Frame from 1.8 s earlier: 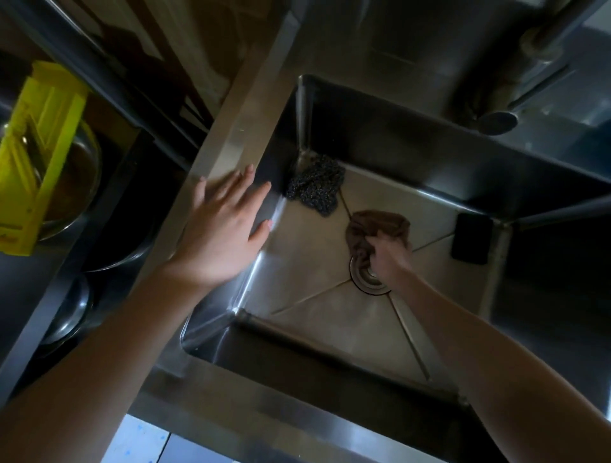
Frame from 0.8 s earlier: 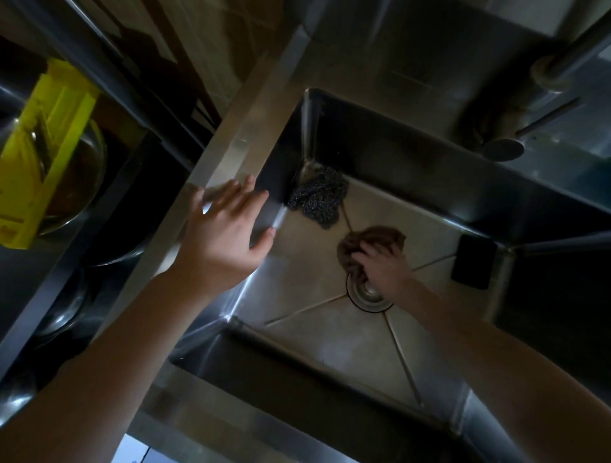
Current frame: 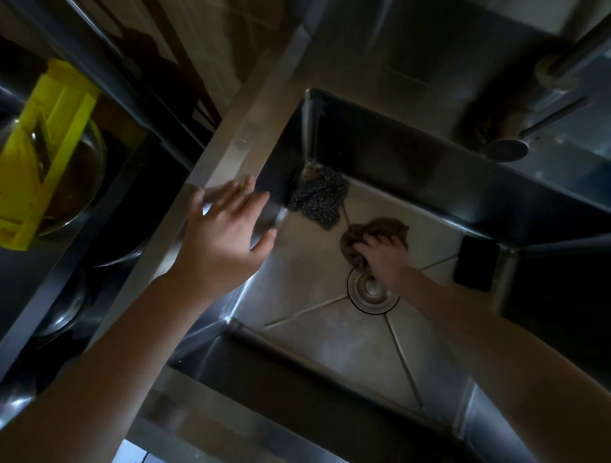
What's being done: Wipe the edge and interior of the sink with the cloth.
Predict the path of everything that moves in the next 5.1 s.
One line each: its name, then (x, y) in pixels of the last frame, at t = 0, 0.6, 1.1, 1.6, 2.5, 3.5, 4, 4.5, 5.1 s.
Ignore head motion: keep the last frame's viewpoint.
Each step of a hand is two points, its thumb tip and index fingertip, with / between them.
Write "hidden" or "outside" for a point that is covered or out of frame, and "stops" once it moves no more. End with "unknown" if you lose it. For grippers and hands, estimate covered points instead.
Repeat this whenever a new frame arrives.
brown cloth: (373, 240) (361, 233) (426, 236) (412, 266) (429, 269) (362, 310) (342, 323) (324, 342) (298, 326)
left hand: (270, 229)/(260, 197) (274, 227)/(263, 191) (357, 203)/(368, 161) (393, 170)/(413, 122) (388, 179)/(413, 125) (291, 369)/(296, 333) (252, 410)/(252, 374) (221, 414)/(225, 392) (202, 408)/(204, 386)
right hand: (367, 263)/(353, 244) (354, 250)/(343, 233) (418, 245)/(413, 227) (404, 290)/(395, 270) (419, 284)/(412, 264) (359, 321)/(345, 311) (341, 338)/(327, 325) (331, 361)/(307, 352) (310, 349)/(284, 338)

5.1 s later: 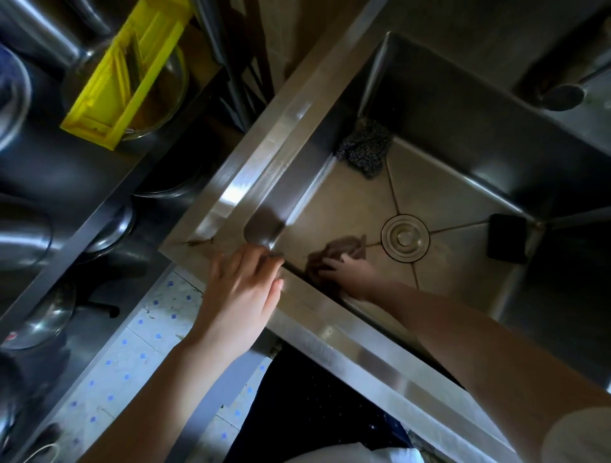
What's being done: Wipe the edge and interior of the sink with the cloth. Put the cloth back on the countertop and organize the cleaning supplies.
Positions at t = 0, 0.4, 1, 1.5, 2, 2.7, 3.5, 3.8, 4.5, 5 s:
brown cloth: (333, 261) (376, 308) (425, 336) (454, 352) (489, 306) outside hidden hidden hidden outside
left hand: (273, 277)/(271, 267) (279, 283)/(272, 268) (304, 312)/(296, 285) (355, 317)/(341, 285) (397, 285)/(376, 233) unknown
right hand: (342, 281)/(319, 270) (377, 314)/(371, 314) (424, 352)/(421, 347) (462, 370)/(448, 356) (511, 323)/(487, 305) outside unknown

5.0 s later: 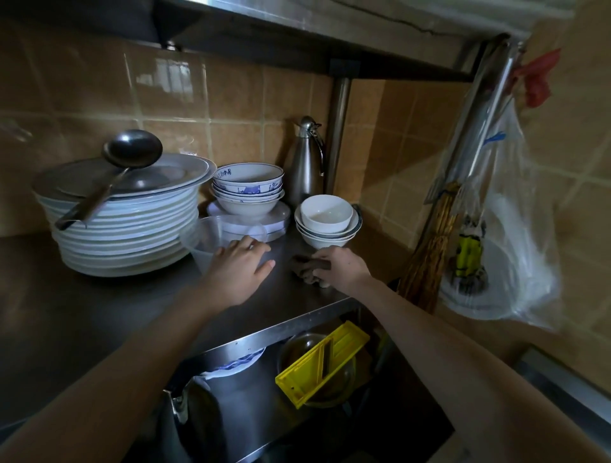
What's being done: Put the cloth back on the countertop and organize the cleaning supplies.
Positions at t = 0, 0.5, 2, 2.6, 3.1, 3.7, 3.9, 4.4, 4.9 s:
left hand: (272, 258)/(268, 243) (285, 293)/(281, 275) outside outside outside outside outside outside outside
right hand: (317, 270)/(313, 255) (360, 296)/(352, 287) outside unknown

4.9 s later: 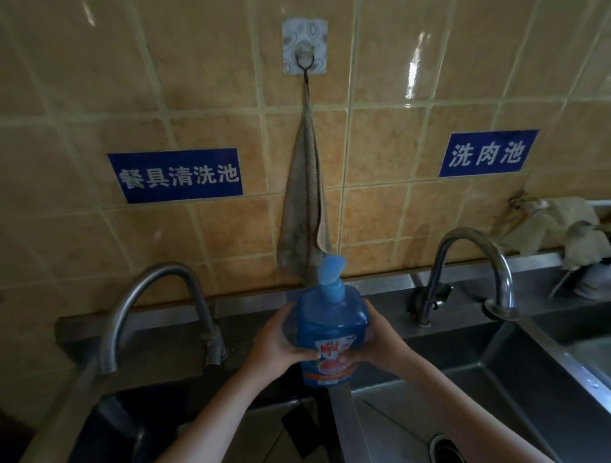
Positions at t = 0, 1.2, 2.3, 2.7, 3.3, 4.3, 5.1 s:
blue dish soap pump bottle: (330, 333) outside hidden hidden hidden hidden hidden
left hand: (323, 355)/(307, 305) outside unknown
right hand: (338, 357)/(343, 299) outside unknown

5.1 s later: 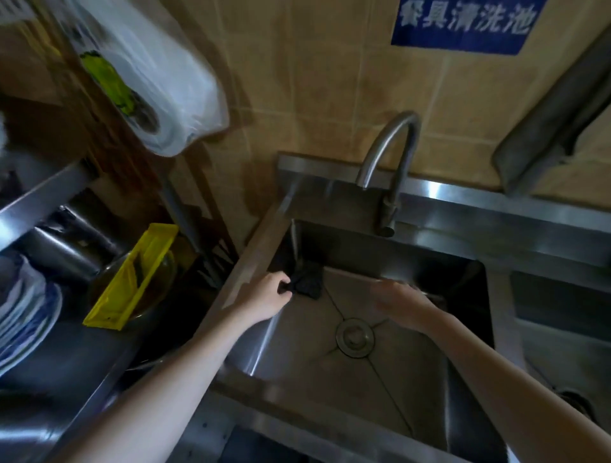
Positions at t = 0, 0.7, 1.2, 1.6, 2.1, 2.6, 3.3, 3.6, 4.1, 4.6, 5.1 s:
steel wool scrubber: (305, 281) (305, 281) (305, 281) (309, 277) (321, 290) (347, 290) (338, 294) (313, 282) (203, 257) outside outside
black scouring pad: (427, 314) (427, 314) (427, 314) (427, 314) (427, 314) (423, 310) (409, 303) (382, 286) (295, 242) (105, 227) outside
left hand: (291, 287)/(290, 277) (318, 292)/(313, 284) (321, 284)/(312, 267) (323, 285)/(305, 261) (330, 296)/(319, 275) (358, 294)/(348, 276) (346, 297)/(340, 277) (322, 287)/(313, 264) (207, 265)/(195, 234) outside outside
right hand: (374, 301)/(369, 292) (399, 310)/(390, 303) (387, 309)/(381, 305) (376, 307)/(370, 300) (388, 307)/(385, 304) (415, 315)/(430, 299) (402, 310)/(417, 296) (376, 296)/(386, 278) (291, 260)/(294, 238) (96, 253)/(108, 225) outside

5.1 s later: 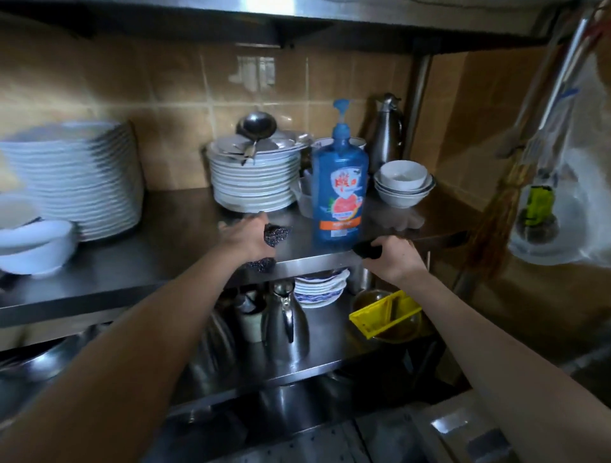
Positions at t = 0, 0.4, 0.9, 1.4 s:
steel wool scrubber: (267, 243) (224, 244) (231, 241) (229, 241)
black scouring pad: (368, 250) (302, 240) (279, 234) (279, 233)
left hand: (275, 251)/(266, 225) (235, 247)/(222, 230) (242, 241)/(228, 228) (237, 237)/(222, 226)
right hand: (362, 262)/(367, 253) (299, 253)/(303, 243) (276, 240)/(286, 231) (278, 239)/(289, 233)

